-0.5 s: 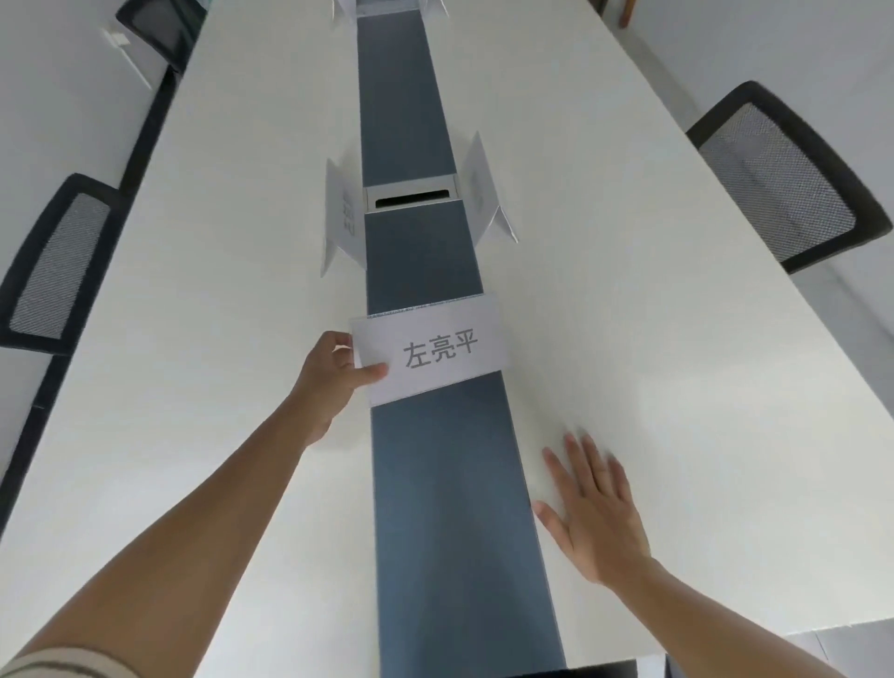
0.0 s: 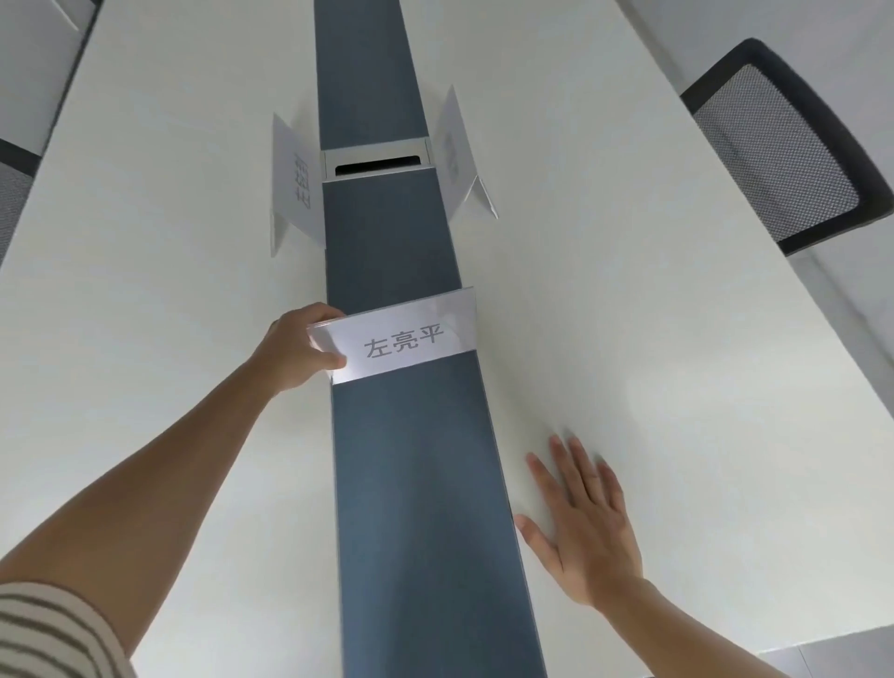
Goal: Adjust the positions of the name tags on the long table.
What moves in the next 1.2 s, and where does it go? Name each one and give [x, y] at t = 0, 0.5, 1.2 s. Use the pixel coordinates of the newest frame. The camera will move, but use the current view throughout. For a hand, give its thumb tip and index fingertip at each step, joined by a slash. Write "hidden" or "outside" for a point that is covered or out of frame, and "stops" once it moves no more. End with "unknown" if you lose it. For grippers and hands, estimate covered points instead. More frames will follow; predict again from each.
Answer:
left hand: [343, 365]/[346, 327] [345, 364]/[352, 326] [290, 656]/[274, 613]

